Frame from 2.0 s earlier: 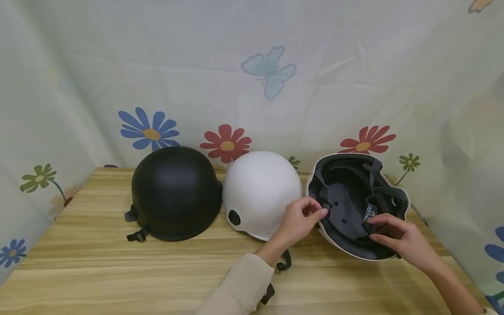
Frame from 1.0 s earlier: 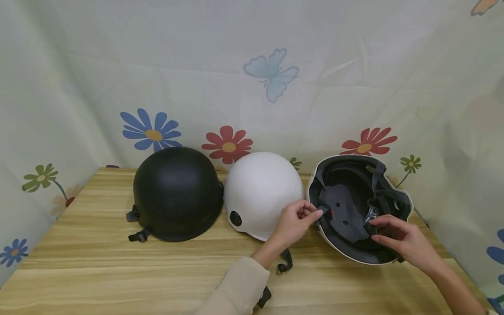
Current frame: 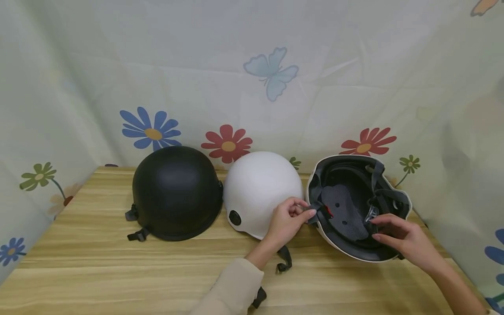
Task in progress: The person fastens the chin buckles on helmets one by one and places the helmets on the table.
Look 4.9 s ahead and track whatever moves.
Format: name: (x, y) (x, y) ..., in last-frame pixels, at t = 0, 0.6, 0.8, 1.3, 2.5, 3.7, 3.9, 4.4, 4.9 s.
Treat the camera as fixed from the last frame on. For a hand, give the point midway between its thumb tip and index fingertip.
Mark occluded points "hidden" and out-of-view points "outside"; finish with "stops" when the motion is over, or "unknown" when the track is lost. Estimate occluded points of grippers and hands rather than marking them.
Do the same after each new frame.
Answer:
left hand: (306, 208) (304, 209) (303, 208) (300, 202) (305, 198) (313, 202) stops

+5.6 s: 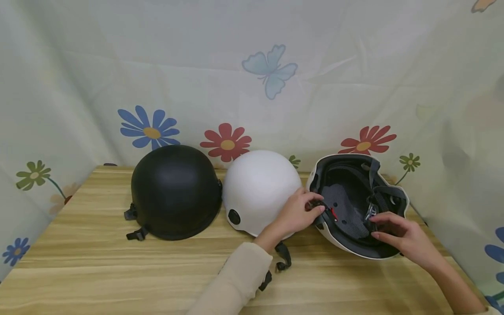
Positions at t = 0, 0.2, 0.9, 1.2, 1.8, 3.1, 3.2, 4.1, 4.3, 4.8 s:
right hand: (363, 225) (363, 225) (363, 224) (364, 223) (364, 222) (363, 223) (363, 223) (364, 222) (366, 221) (366, 210)

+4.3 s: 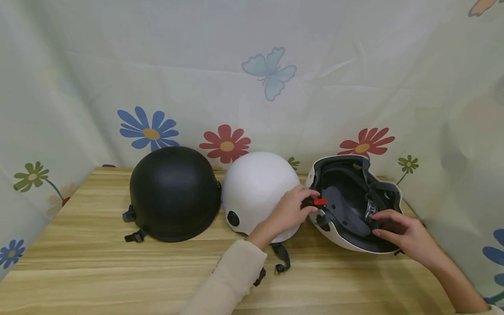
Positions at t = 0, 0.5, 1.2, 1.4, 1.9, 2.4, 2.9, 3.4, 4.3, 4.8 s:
left hand: (312, 201) (313, 200) (319, 193) stops
right hand: (364, 223) (364, 213) (348, 194) (340, 199) (337, 201) (334, 202) (335, 199) (334, 198) (331, 193) (337, 197)

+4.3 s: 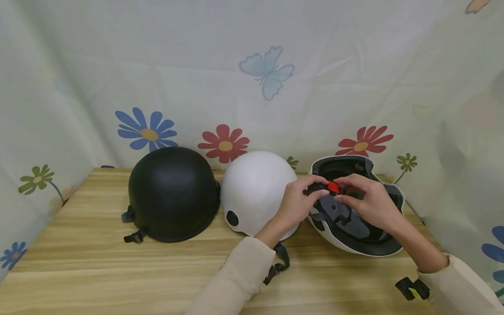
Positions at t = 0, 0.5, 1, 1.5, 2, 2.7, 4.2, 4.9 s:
left hand: (322, 186) (320, 189) (316, 201) (313, 208) (311, 213) (310, 217) (311, 214) (313, 201)
right hand: (329, 192) (336, 196) (350, 197) (353, 206) (357, 212) (358, 234) (362, 211) (373, 194)

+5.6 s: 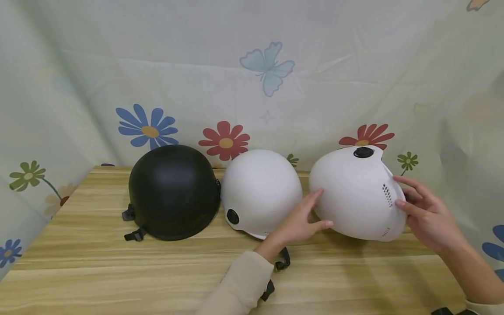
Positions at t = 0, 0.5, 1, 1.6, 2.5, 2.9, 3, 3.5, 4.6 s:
right hand: (385, 187) (384, 190) (382, 194) (394, 192) (408, 204) (404, 208) (404, 209) (396, 217) (380, 213)

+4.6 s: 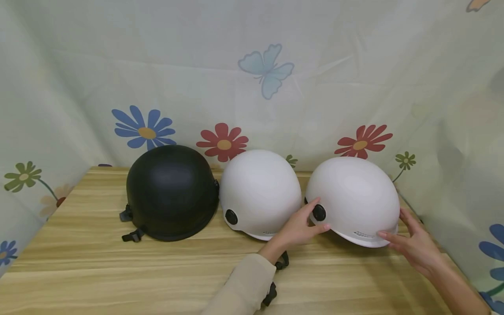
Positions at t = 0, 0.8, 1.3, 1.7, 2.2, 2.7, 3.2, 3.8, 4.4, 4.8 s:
white helmet with chin strap: (353, 201) (345, 199) stops
right hand: (378, 215) (369, 218) (367, 217) (366, 215) (367, 212) (355, 213) (346, 217) (339, 222) (327, 221) (311, 217)

